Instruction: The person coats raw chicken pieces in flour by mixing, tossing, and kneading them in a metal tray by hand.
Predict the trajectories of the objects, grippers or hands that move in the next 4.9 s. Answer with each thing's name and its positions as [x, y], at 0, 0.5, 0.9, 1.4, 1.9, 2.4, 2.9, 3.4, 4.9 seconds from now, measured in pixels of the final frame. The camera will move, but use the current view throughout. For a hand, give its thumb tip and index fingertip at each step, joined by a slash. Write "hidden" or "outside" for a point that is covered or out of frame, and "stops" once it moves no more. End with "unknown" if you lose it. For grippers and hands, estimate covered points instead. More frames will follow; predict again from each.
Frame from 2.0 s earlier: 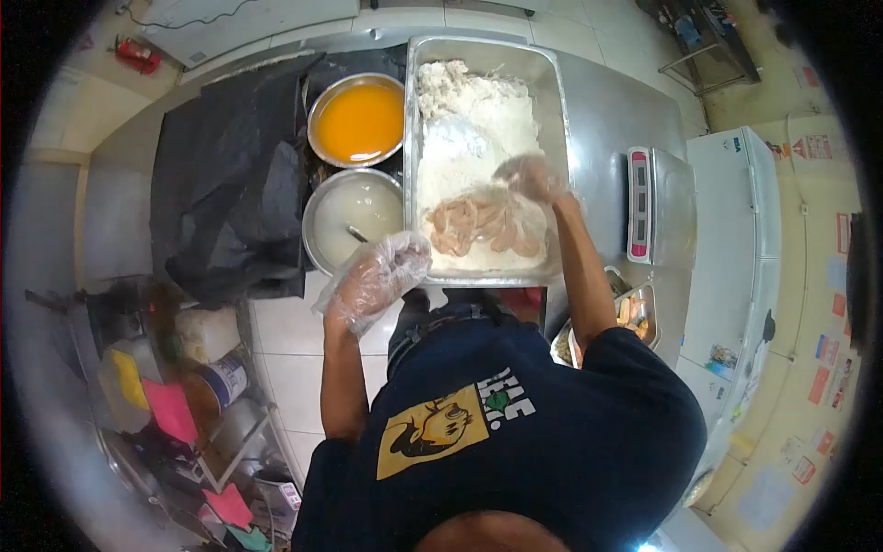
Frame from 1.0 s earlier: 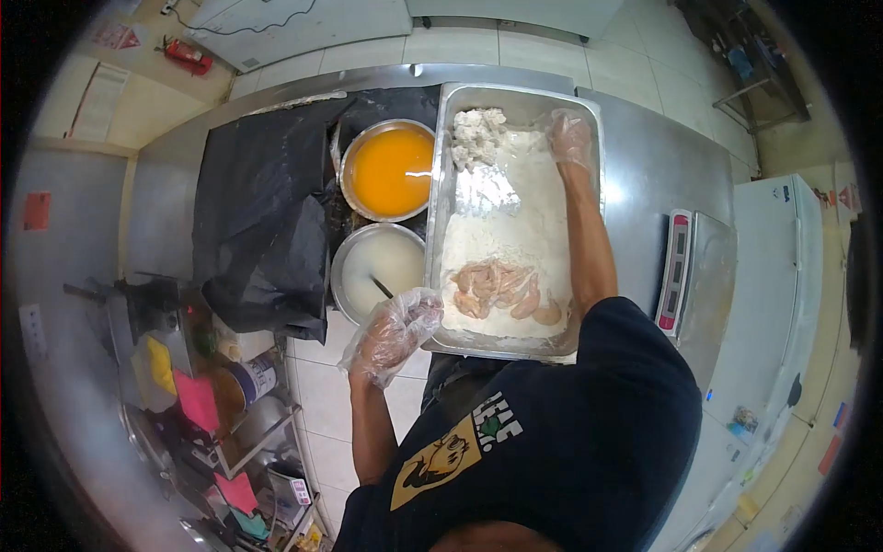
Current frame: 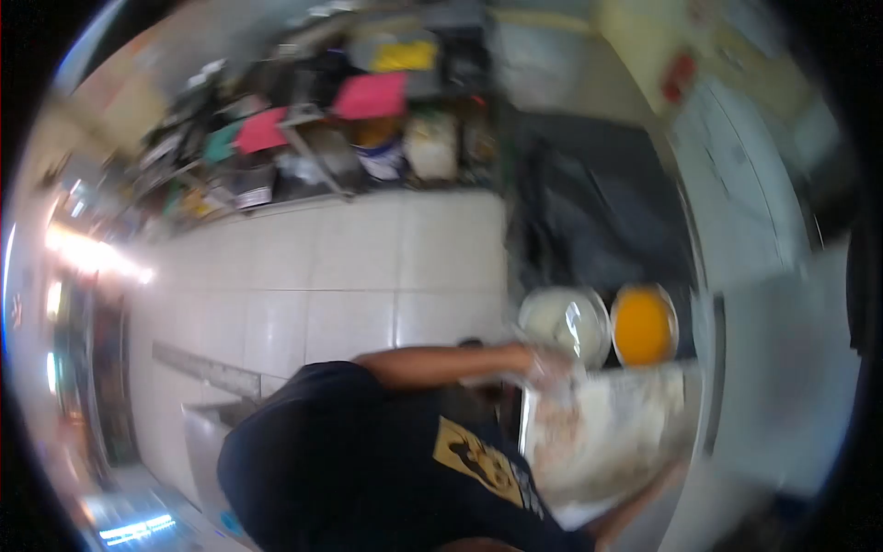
pile of raw chicken pieces: [556, 435] [556, 435] [556, 435] [556, 435] [556, 435] [556, 435] [556, 435] [550, 441] [591, 455]
raw chicken strips: hidden hidden hidden [581, 329] [622, 401] hidden hidden hidden hidden
left hand: [565, 400]/[568, 390] [542, 382]/[542, 376] [504, 342]/[506, 335] [502, 333]/[506, 330] [548, 364]/[553, 364] [637, 441]/[639, 434] [629, 445]/[626, 436] [587, 424]/[585, 418] [601, 440]/[600, 432]
right hand: [675, 445]/[678, 446] [652, 372]/[654, 367] [592, 332]/[597, 337] [598, 328]/[601, 331] [640, 425]/[640, 421] [641, 451]/[645, 453] [623, 455]/[622, 456] [601, 447]/[591, 449] [596, 460]/[598, 452]

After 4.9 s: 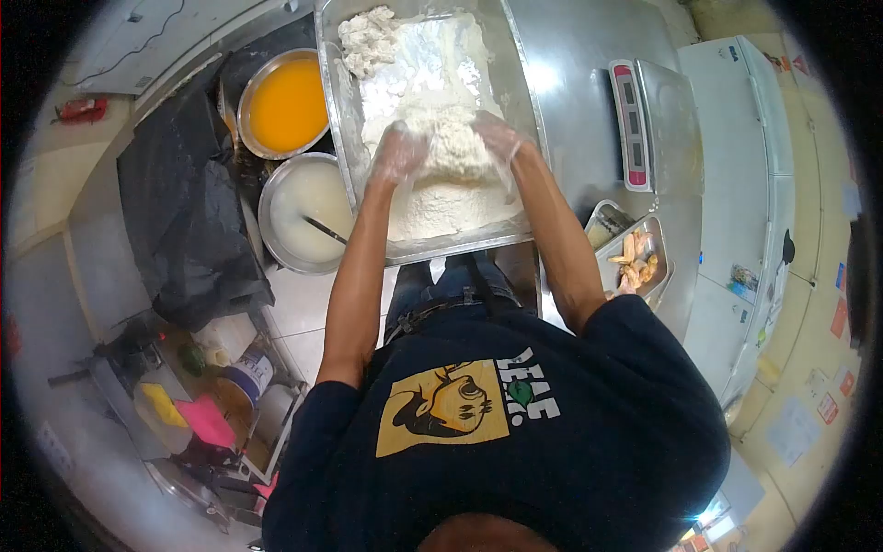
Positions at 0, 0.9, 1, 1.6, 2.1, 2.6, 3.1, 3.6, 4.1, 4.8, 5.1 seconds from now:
pile of raw chicken pieces: [450, 149] [442, 185] [438, 179] [437, 150] [446, 161] [441, 162] [447, 165] [439, 177] [450, 189] [445, 171] [448, 184]
left hand: [430, 132]/[422, 131] [434, 200]/[416, 162] [432, 197]/[415, 164] [436, 172]/[426, 134] [435, 179]/[427, 165] [427, 181]/[416, 170] [424, 188]/[419, 168] [436, 206]/[417, 154] [428, 208]/[420, 170] [445, 196]/[431, 150] [427, 205]/[424, 161]
right hand: [457, 137]/[449, 130] [472, 193]/[475, 158] [461, 183]/[468, 150] [447, 156]/[444, 133] [464, 172]/[466, 161] [461, 174]/[466, 164] [478, 171]/[476, 162] [466, 196]/[469, 160] [479, 194]/[474, 160] [464, 176]/[470, 166] [471, 189]/[476, 163]

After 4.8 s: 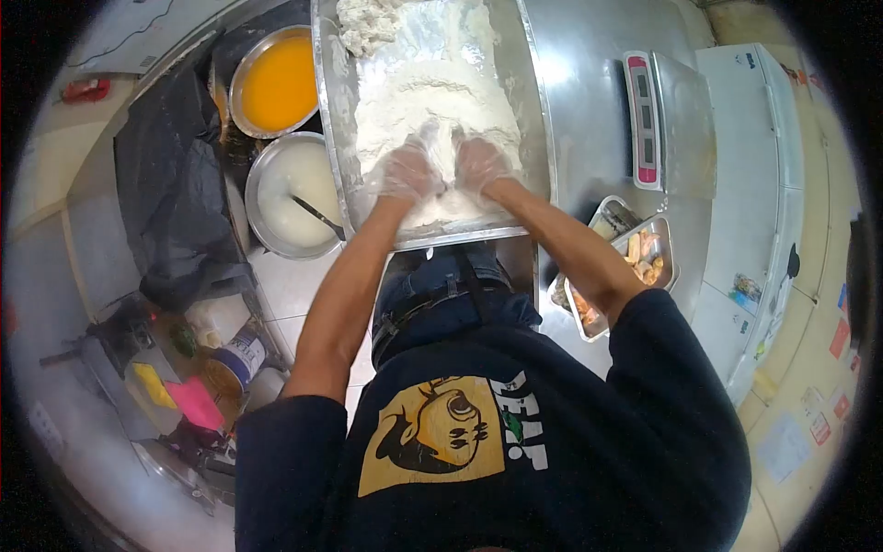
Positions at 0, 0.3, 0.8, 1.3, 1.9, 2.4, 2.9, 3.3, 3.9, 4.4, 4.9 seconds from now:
pile of raw chicken pieces: [441, 155] [443, 169] [439, 172] [445, 174] [440, 168] [441, 166] [441, 164] [442, 163] [441, 151] [437, 154] [442, 169]
left hand: [439, 181]/[427, 131] [419, 190]/[419, 143] [429, 197]/[404, 142] [430, 185]/[414, 154] [427, 184]/[413, 168] [419, 53]/[405, 54] [432, 134]/[422, 138] [434, 185]/[416, 139] [423, 169]/[420, 148] [425, 175]/[413, 155] [435, 185]/[415, 150]
right hand: [462, 161]/[469, 151] [468, 175]/[474, 148] [461, 188]/[476, 149] [465, 185]/[475, 149] [464, 178]/[468, 153] [441, 19]/[443, 17] [439, 120]/[438, 115] [456, 162]/[455, 134] [463, 159]/[470, 156] [449, 162]/[456, 135] [459, 179]/[473, 144]

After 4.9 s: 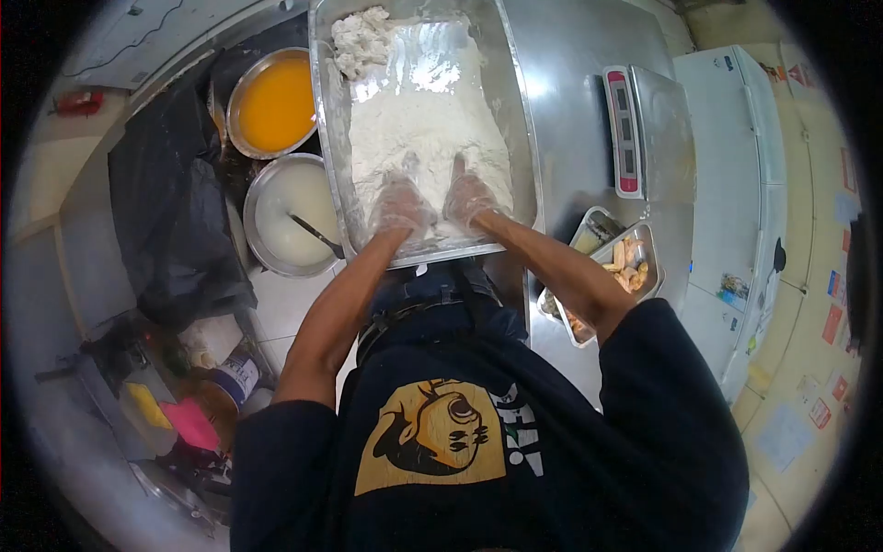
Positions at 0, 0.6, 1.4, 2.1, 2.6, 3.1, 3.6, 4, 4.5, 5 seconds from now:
pile of raw chicken pieces: [433, 188] [429, 184] [434, 186] [436, 190] [433, 186] [432, 193] [435, 170] [429, 178] [430, 184] [429, 173]
left hand: [427, 204]/[407, 171] [421, 202]/[406, 168] [420, 217]/[399, 177] [428, 224]/[405, 187] [427, 207]/[407, 181] [430, 211]/[410, 175] [411, 179]/[397, 167] [410, 170]/[403, 152] [422, 198]/[407, 173] [419, 196]/[395, 165]
right hand: [449, 197]/[463, 163] [448, 188]/[450, 172] [463, 200]/[469, 168] [458, 214]/[461, 168] [442, 198]/[456, 166] [452, 211]/[452, 178] [462, 175]/[466, 162] [437, 165]/[435, 152] [449, 188]/[453, 173] [451, 194]/[450, 147]

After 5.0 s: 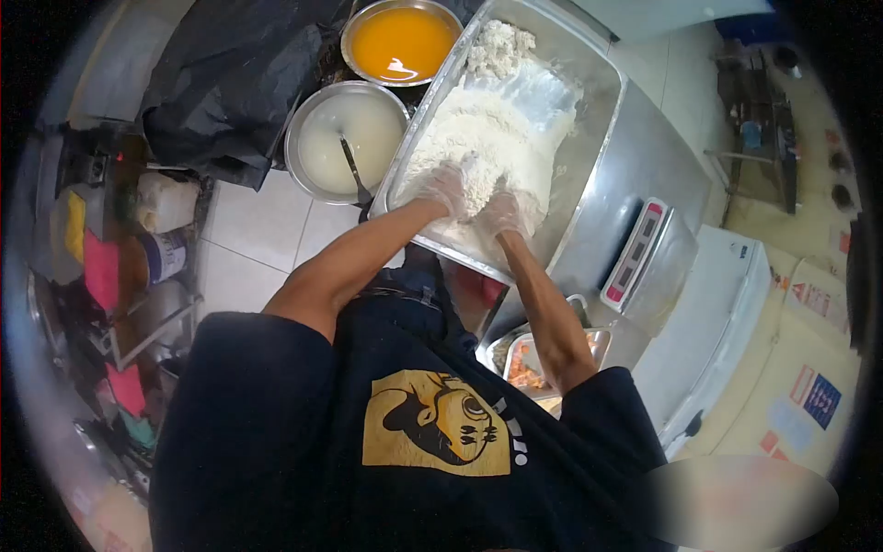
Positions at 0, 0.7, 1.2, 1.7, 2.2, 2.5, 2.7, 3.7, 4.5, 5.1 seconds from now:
pile of raw chicken pieces: [476, 186] [481, 200] [478, 199] [479, 204] [471, 208] [467, 202] [471, 206] [471, 196] [481, 179] [480, 191]
left hand: [461, 198]/[457, 161] [453, 217]/[451, 193] [458, 205]/[448, 191] [450, 218]/[444, 210] [445, 219]/[438, 203] [451, 215]/[449, 189] [446, 218]/[444, 201] [453, 205]/[458, 178] [464, 177]/[464, 169] [460, 182]/[457, 174]
right hand: [478, 214]/[502, 178] [481, 227]/[495, 197] [488, 224]/[499, 196] [495, 221]/[495, 217] [493, 229]/[500, 225] [466, 220]/[482, 223] [479, 223]/[494, 223] [481, 214]/[499, 185] [477, 204]/[489, 201] [496, 203]/[500, 193]

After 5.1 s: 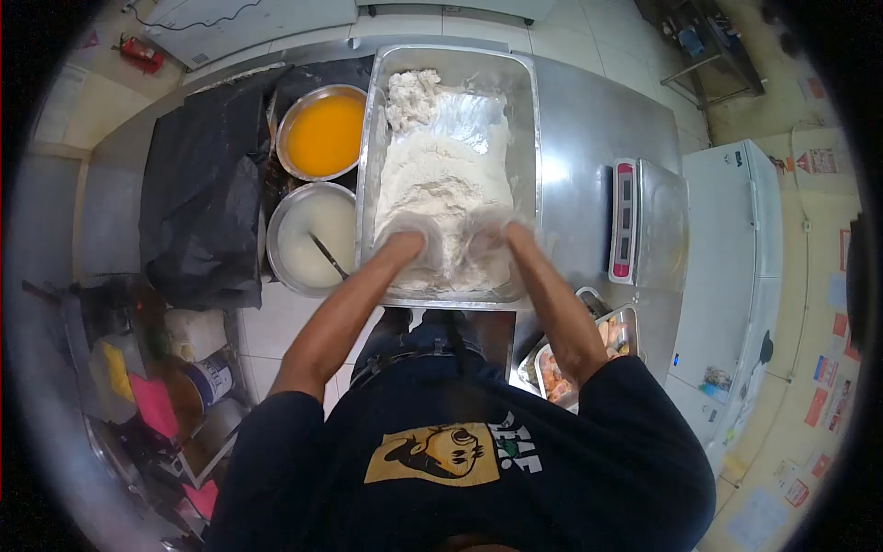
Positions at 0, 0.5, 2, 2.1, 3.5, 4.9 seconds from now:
pile of raw chicken pieces: [447, 235] [440, 259] [445, 245] [443, 236] [440, 257] [444, 226]
left hand: [427, 234]/[423, 228] [434, 207]/[424, 206] [437, 274]/[425, 258] [434, 268]/[421, 257] [436, 264]/[435, 255] [429, 217]/[425, 196]
right hand: [463, 241]/[465, 229] [444, 208]/[442, 201] [463, 257]/[479, 224] [461, 252]/[468, 224] [455, 243]/[449, 247] [457, 225]/[462, 195]

